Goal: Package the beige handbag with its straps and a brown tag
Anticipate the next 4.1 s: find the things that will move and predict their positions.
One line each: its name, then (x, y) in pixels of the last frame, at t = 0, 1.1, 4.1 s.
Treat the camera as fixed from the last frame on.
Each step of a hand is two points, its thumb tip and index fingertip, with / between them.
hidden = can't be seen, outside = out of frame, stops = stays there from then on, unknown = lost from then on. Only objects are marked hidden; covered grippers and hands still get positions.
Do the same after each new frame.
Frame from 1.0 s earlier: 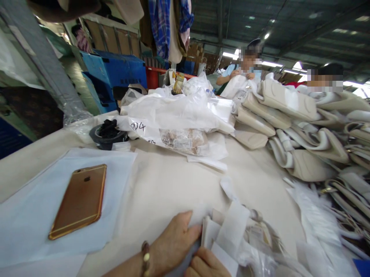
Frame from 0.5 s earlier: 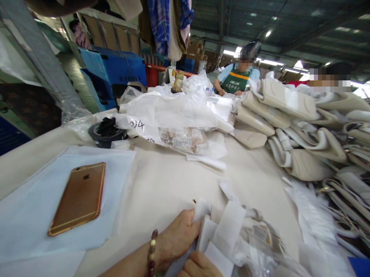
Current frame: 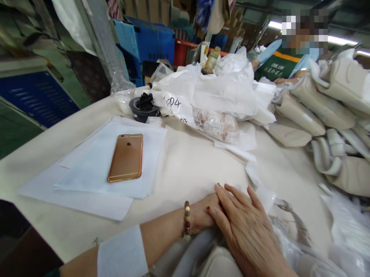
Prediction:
beige handbag with wrapped straps: (231, 265) (233, 267) outside
white wrapping strip: hidden (202, 229) (278, 221)
right hand: (214, 206)/(213, 192) (219, 202)/(216, 195) outside

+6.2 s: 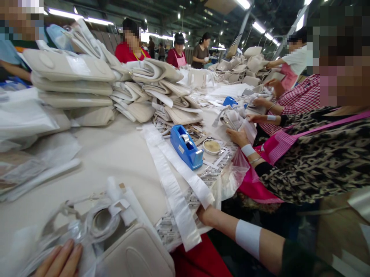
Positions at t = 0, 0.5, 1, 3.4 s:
beige handbag with wrapped straps: (119, 246) (119, 246) (119, 246) (109, 236)
small clear plastic bag: hidden hidden (197, 239) (96, 226)

